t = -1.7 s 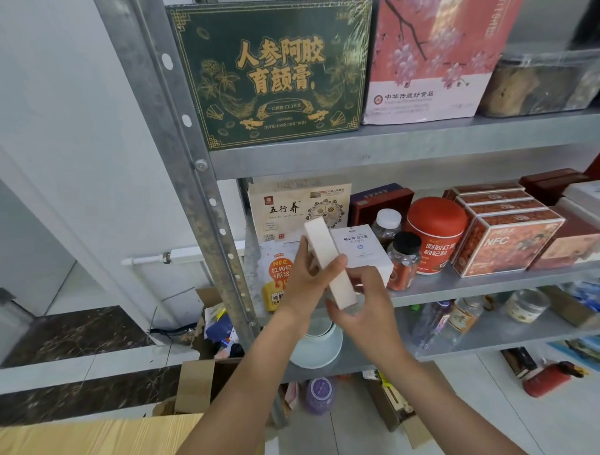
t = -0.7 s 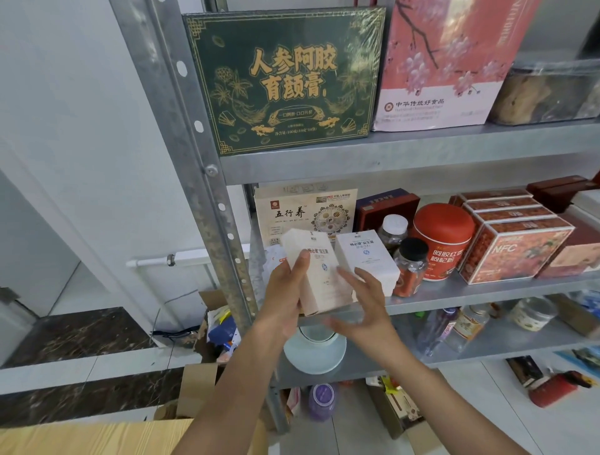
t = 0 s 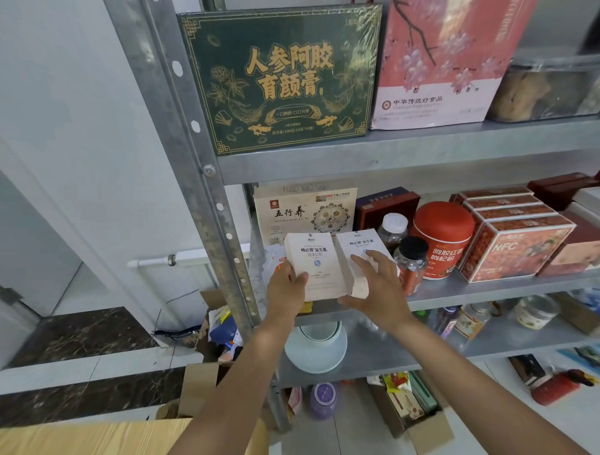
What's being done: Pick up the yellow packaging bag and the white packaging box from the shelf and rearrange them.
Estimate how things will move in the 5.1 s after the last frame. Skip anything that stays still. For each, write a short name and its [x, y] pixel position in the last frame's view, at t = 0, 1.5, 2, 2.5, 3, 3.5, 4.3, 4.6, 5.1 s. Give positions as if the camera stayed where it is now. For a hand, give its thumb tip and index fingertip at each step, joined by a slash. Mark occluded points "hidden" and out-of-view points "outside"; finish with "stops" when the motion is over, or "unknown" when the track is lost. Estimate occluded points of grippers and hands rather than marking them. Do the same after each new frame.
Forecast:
small white box: [316, 266] [334, 298] stops
small white box: [364, 253] [343, 253] [355, 251] [317, 266] [325, 268] [334, 291] stops
small white box: hidden [371, 279] [371, 279] [371, 279] [371, 257] [367, 234] [361, 265] [363, 260] [335, 259]
left hand: [301, 273]/[300, 264] [338, 233]/[334, 234] [345, 254]/[339, 246] [309, 263]/[294, 265] [315, 273]/[304, 282] [319, 236]/[304, 227] [337, 219]/[318, 223] [336, 257]/[334, 249] [319, 260]/[313, 260]
right hand: [338, 296]/[353, 255] [368, 274]/[348, 285] [373, 267]/[366, 262] [360, 294]/[364, 261] [373, 288]/[367, 260] [379, 263]/[380, 250] [356, 282]/[359, 263] [363, 270]/[356, 267] [345, 268]/[346, 268]

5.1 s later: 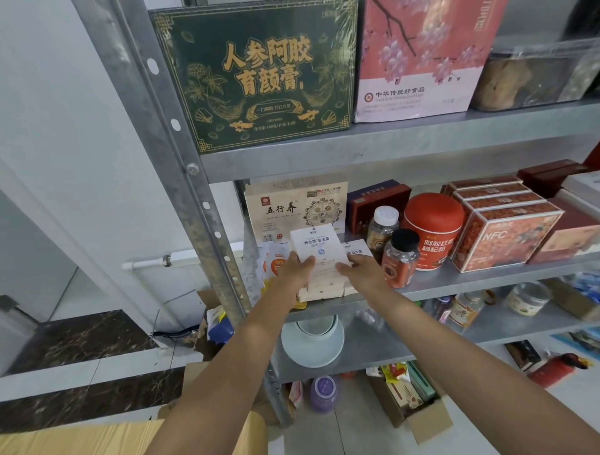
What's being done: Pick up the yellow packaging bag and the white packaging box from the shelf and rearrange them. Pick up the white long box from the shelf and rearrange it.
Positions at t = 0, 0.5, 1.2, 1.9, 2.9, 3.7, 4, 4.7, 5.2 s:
small white box: [322, 296] [322, 296] [322, 296] [322, 296] [322, 296] [345, 291] stops
small white box: [322, 287] [322, 287] [322, 287] [322, 287] [322, 287] [345, 284] stops
small white box: [320, 253] [316, 250] [322, 264] [322, 264] [322, 264] [343, 275] [348, 279] stops
small white box: [357, 257] [357, 257] [370, 272] [361, 246] [327, 235] [335, 245] [339, 246] stops
left hand: [311, 256]/[306, 255] [307, 262]/[294, 246] [318, 260]/[310, 241] [325, 228]/[324, 221] [311, 235]/[311, 225] [322, 239]/[340, 250] [305, 245]/[295, 241] [304, 280]/[289, 257] [298, 273]/[280, 249]
right hand: [337, 263]/[338, 262] [342, 257]/[340, 267] [385, 319]/[375, 290] [382, 260]/[372, 252] [338, 237]/[350, 239] [352, 244]/[344, 258] [358, 235]/[360, 239] [318, 208]/[315, 177] [322, 204]/[327, 180]

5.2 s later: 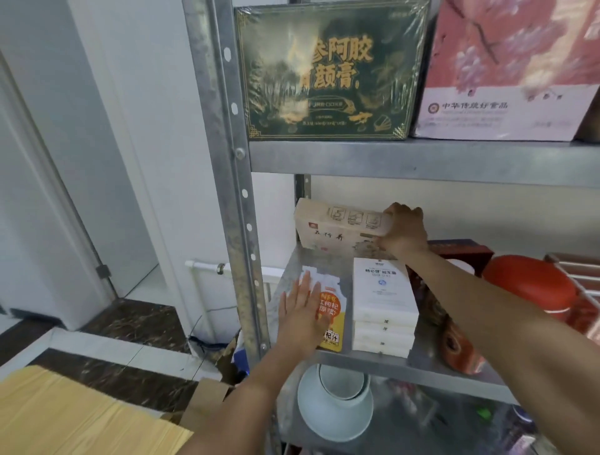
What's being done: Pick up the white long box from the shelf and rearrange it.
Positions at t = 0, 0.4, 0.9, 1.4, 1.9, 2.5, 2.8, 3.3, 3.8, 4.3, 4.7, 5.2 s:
long cream box with Chinese lettering: [345, 230] [369, 224] [485, 343] outside hidden hidden hidden hidden hidden hidden outside hidden
left hand: [328, 308]/[316, 277] [322, 282]/[287, 232] [392, 377]/[315, 277] outside/[311, 441] unknown
right hand: [375, 240]/[385, 217] [434, 243]/[431, 218] [570, 345]/outside outside outside unknown

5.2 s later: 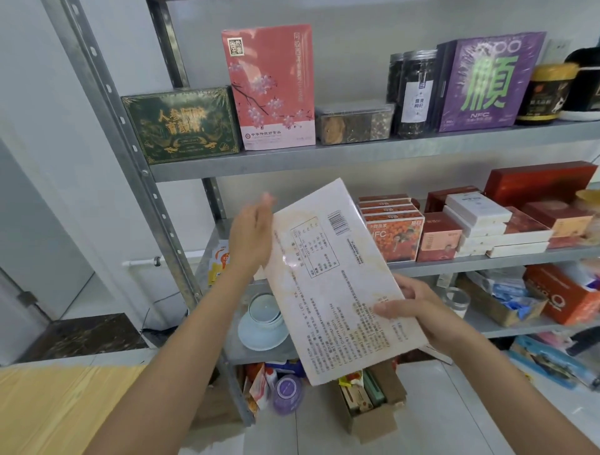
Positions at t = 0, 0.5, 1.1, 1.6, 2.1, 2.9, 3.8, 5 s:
long cream box with Chinese lettering: [339, 283] [341, 284] [347, 257] [334, 266] [339, 261] [289, 250] [237, 197] [241, 211]
left hand: [265, 193]/[278, 212] [283, 232]/[285, 263] [269, 242]/[277, 252] [269, 248]/[269, 249] [262, 272]/[246, 228] [235, 281]/[215, 252] [216, 201]/[198, 193] [217, 213]/[209, 194]
right hand: [376, 314]/[361, 282] [407, 262]/[386, 269] [370, 291]/[390, 265] [386, 267]/[403, 240] [383, 277]/[399, 244] [327, 275]/[337, 233] [261, 191]/[271, 191] [263, 199]/[268, 189]

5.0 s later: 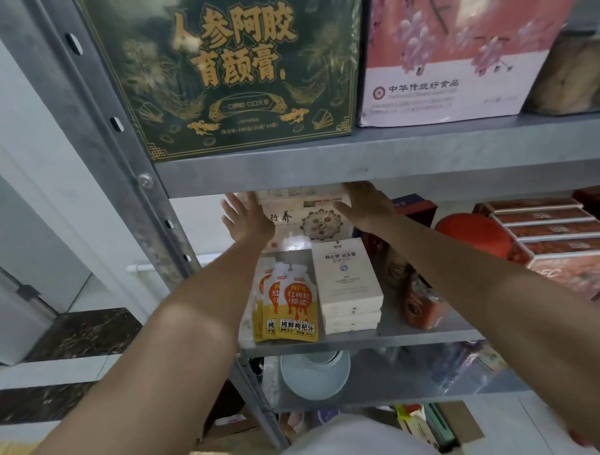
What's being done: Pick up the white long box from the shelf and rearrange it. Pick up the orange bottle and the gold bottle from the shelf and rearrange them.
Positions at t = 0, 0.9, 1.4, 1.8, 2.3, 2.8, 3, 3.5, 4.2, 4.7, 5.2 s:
orange bottle with black cap: [424, 302] [426, 299] [446, 305] [454, 329] [464, 334] [484, 351] [489, 362] [523, 364] [508, 343] [468, 326] [450, 291]
left hand: [259, 220]/[246, 190] [381, 276]/[357, 252] [410, 266]/[394, 257] [431, 289]/[469, 316] [469, 299]/[471, 333] [486, 327]/[466, 338] [492, 333]/[511, 369] [547, 365]/[509, 350] [533, 360]/[489, 344] [475, 333]/[455, 332] [420, 295]/[397, 274]
right hand: [335, 202]/[340, 185] [438, 302]/[444, 270] [459, 294]/[461, 262] [463, 273]/[432, 281] [458, 270]/[440, 276] [472, 294]/[470, 289] [482, 297]/[458, 302] [498, 327]/[501, 300] [547, 315]/[474, 286] [489, 307]/[459, 275] [446, 301]/[460, 252]

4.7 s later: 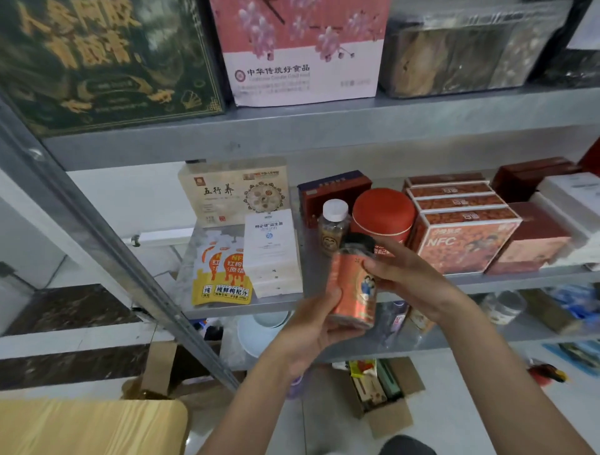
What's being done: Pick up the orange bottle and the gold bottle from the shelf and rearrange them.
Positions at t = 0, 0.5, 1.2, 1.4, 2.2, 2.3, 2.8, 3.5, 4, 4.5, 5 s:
orange bottle with black cap: [353, 283] [343, 255] [322, 260] stops
gold bottle with white cap: [333, 227] [333, 227] [333, 227] [333, 227] [346, 185] [354, 186] [365, 277] [362, 296] [353, 291] [362, 284] [379, 288]
left hand: [347, 287]/[353, 290] [308, 257]/[298, 240] [298, 261]/[287, 242] [298, 261]/[289, 240] [301, 251]/[285, 225] [300, 237]/[284, 213] [343, 245]/[370, 272] [339, 273]/[361, 289] [342, 279]/[380, 298] [343, 266]/[383, 294] [376, 287]/[368, 276]
right hand: [363, 266]/[355, 241] [342, 263]/[352, 221] [338, 251]/[329, 220] [337, 203]/[328, 170] [351, 198]/[364, 164] [366, 191]/[382, 160] [365, 231]/[354, 235] [353, 249]/[355, 241] [353, 240]/[344, 248] [369, 238]/[351, 244] [367, 242]/[364, 242]

